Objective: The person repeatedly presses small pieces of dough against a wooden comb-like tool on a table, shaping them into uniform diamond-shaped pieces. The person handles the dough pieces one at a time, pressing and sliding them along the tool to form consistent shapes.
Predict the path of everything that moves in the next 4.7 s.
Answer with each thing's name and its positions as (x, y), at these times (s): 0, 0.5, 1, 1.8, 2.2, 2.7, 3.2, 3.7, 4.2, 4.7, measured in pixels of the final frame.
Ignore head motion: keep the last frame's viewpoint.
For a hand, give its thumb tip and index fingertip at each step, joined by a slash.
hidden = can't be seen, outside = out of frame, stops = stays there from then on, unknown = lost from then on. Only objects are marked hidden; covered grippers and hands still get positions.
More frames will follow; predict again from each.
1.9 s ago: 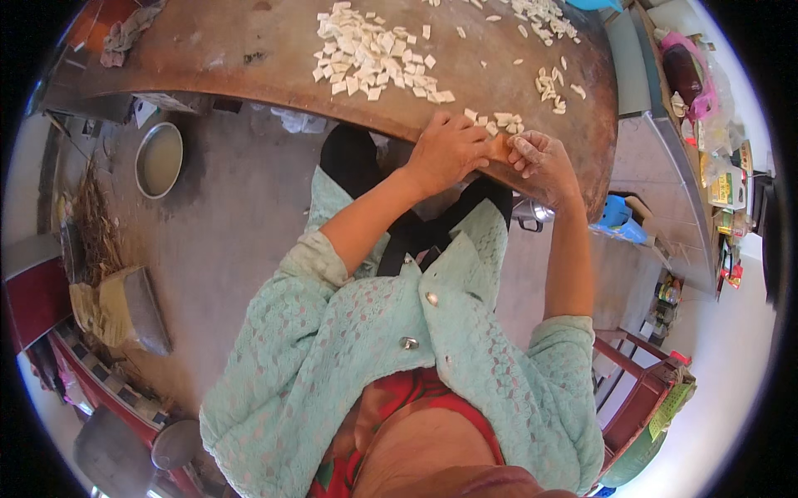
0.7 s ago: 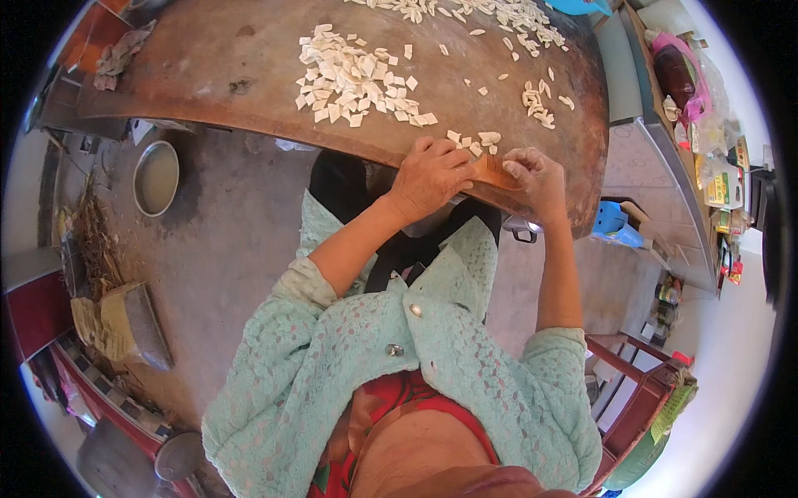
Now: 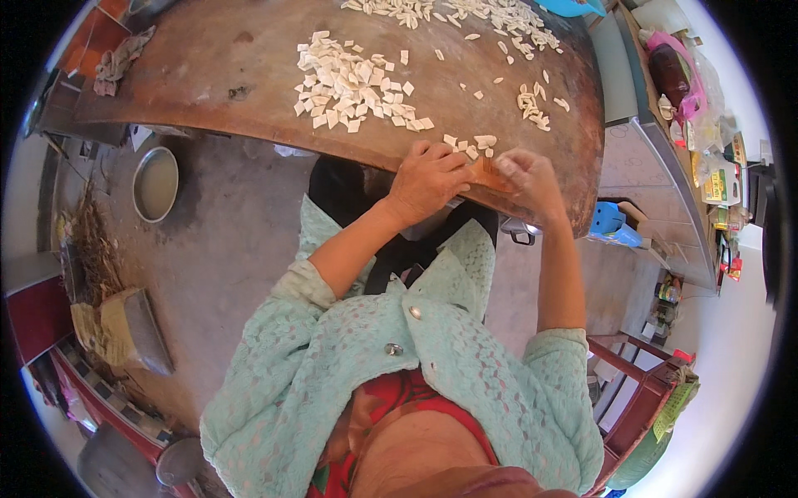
small dough piece: (499, 164) (558, 150) stops
small dough piece: (489, 152) (486, 151) (493, 170) (496, 170) hidden hidden hidden hidden hidden hidden
small dough piece: hidden hidden (486, 141) (486, 135) (492, 169) (497, 174) (495, 166) hidden hidden hidden
small dough piece: hidden hidden hidden hidden (483, 135) (483, 135) (483, 135) (482, 138) (488, 137) (492, 159)
left hand: (466, 192)/(469, 177) (466, 191)/(468, 177) (465, 192)/(469, 178) (467, 191)/(469, 178) (465, 191)/(470, 178) (465, 193)/(469, 179) (467, 191)/(471, 177) (467, 190)/(470, 176) (483, 153)/(475, 138) (471, 139)/(460, 136)
right hand: (502, 161)/(504, 161) (486, 150)/(493, 150) (496, 167)/(512, 162) (497, 139)/(500, 138) (496, 161)/(500, 163) (497, 172)/(510, 172) (499, 161)/(499, 158) (491, 139)/(496, 135) (493, 142)/(494, 132) (497, 157)/(495, 155)

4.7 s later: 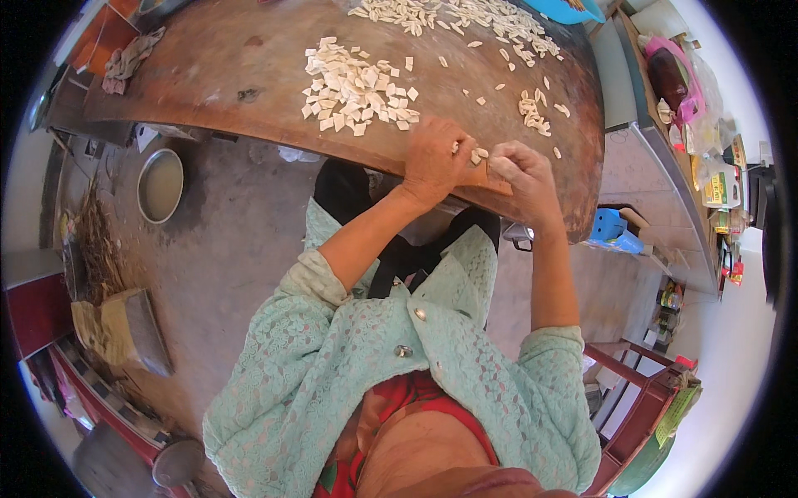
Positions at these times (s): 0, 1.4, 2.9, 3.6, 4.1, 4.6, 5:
small dough piece: (481, 101) (481, 101) (483, 102) (469, 99) (495, 177) (496, 166) hidden
left hand: (472, 143)/(462, 140) (460, 192)/(459, 175) stops
right hand: (498, 160)/(496, 158) (495, 150)/(498, 143) (490, 107)/(493, 100) (467, 99)/(474, 93) (493, 176)/(508, 175) (503, 161)/(510, 158) (468, 143)/(472, 132)

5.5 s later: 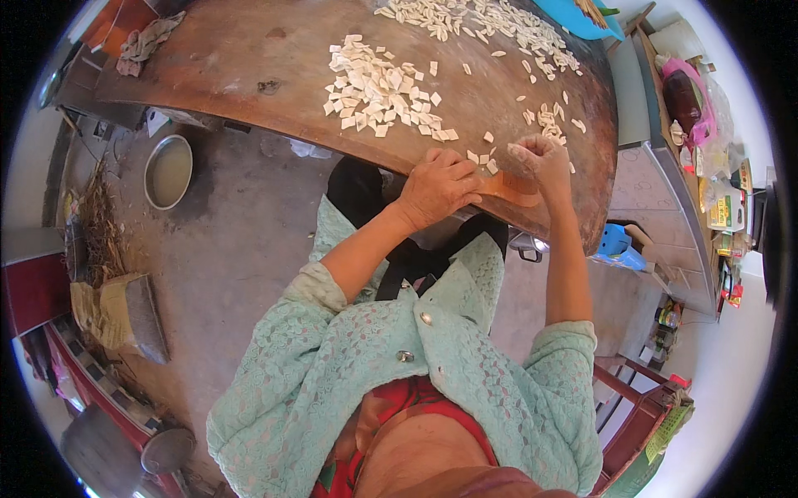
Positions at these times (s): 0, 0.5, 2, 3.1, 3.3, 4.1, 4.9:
wooden comb: (503, 187) (497, 187) (496, 185) (487, 187) (485, 188) hidden hidden
left hand: (477, 200)/(476, 184) (474, 201)/(474, 187) (476, 200)/(475, 185) (461, 206)/(473, 189) stops
right hand: (510, 148)/(514, 150) (504, 180)/(524, 178) (517, 140)/(512, 140) (402, 127)/(401, 124) (431, 120)/(433, 117) (354, 76)/(355, 72) (356, 49)/(354, 45)

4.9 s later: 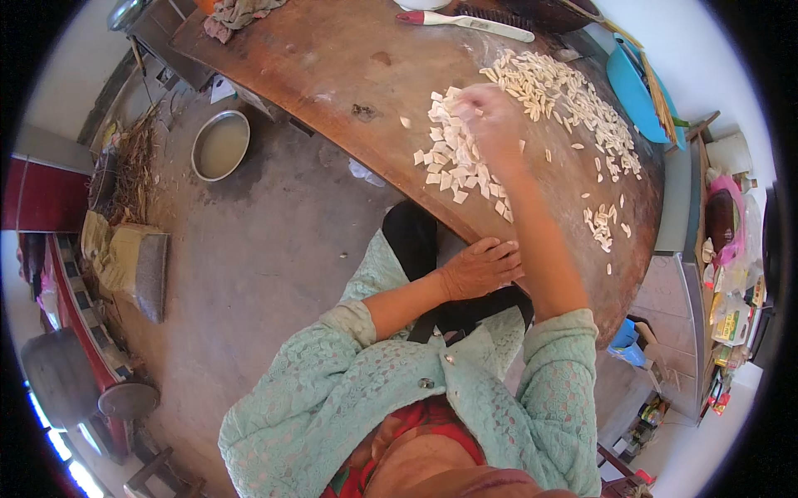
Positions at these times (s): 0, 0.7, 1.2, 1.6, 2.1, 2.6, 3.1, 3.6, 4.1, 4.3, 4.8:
small dough piece: hidden (544, 270) (551, 257) (573, 234) hidden hidden hidden hidden hidden hidden hidden
small dough piece: hidden (545, 239) (545, 239) (545, 239) (550, 258) (551, 262) hidden hidden hidden hidden hidden
small dough piece: (549, 228) (549, 228) (549, 228) (549, 228) (549, 228) (549, 228) (549, 228) (547, 250) (541, 259) (540, 255) hidden
left hand: (505, 279)/(516, 269) (498, 277)/(525, 261) (497, 276)/(525, 260) (497, 277)/(525, 261) (496, 276)/(523, 260) (496, 276)/(523, 260) (504, 279)/(524, 261) (492, 262)/(500, 255) (491, 267)/(504, 253) stops
right hand: (460, 107)/(458, 102) (544, 268)/(551, 268) (552, 249)/(568, 253) (563, 238)/(564, 235) (549, 257)/(554, 257) (558, 257)/(567, 256) (557, 225)/(557, 218) (545, 248)/(554, 248) (543, 249)/(554, 253) (538, 251)/(540, 251) (539, 246)/(543, 240)

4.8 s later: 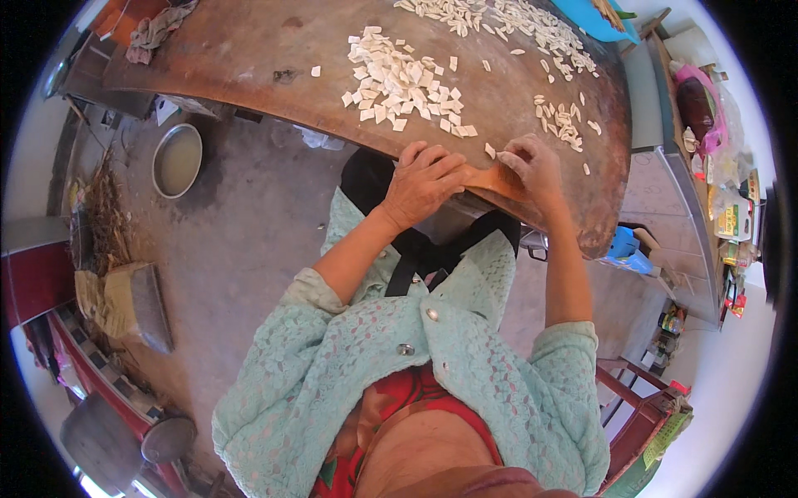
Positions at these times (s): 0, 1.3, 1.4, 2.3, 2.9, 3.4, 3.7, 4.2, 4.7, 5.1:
small dough piece: (490, 151) (494, 166) (501, 176) (505, 169) hidden hidden hidden hidden hidden hidden
small dough piece: (470, 131) (470, 131) (470, 131) (470, 131) (465, 131) (500, 146) (500, 148) (500, 175) (501, 166) hidden
small dough piece: hidden hidden hidden (461, 131) (458, 130) (483, 133) stops
right hand: (503, 159)/(506, 153) (492, 165)/(498, 162) (497, 175)/(505, 170) (507, 162)/(520, 159) (474, 133)/(478, 122) (497, 146)/(503, 139) (502, 148)/(505, 143) (498, 175)/(506, 167) (503, 163)/(506, 158) (481, 135)/(485, 124)

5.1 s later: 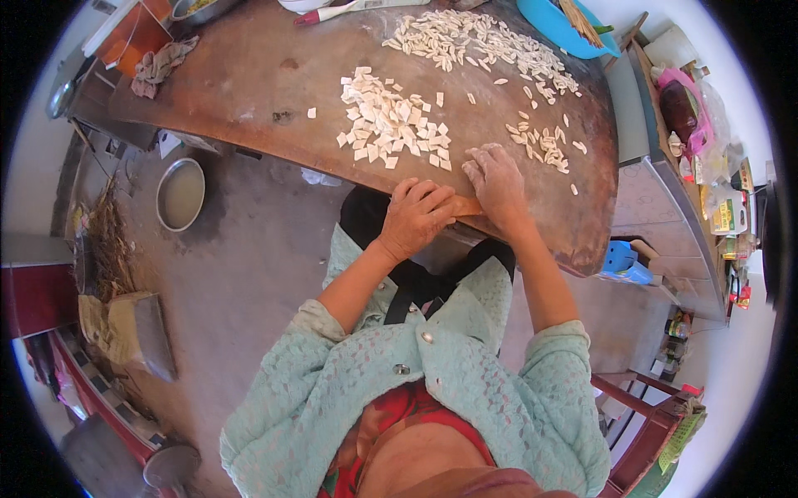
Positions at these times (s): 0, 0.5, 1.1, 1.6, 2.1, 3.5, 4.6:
wooden comb: (470, 207) (471, 206) (474, 208) (472, 204) (472, 207) (484, 215) (488, 212)
small dough piece: (470, 163) (457, 165) (484, 198) (487, 190) hidden hidden hidden
small dough piece: hidden hidden hidden hidden hidden (466, 187) (465, 169)
left hand: (448, 222)/(454, 205) (445, 221)/(453, 204) (445, 222)/(454, 206) (448, 219)/(455, 203) (450, 223)/(459, 204) (463, 225)/(469, 213) (462, 226)/(469, 210)
right hand: (469, 166)/(471, 155) (457, 165)/(463, 161) (481, 198)/(492, 185) (488, 184)/(494, 181) (427, 156)/(431, 134) (494, 205)/(505, 197) (466, 164)/(471, 161)

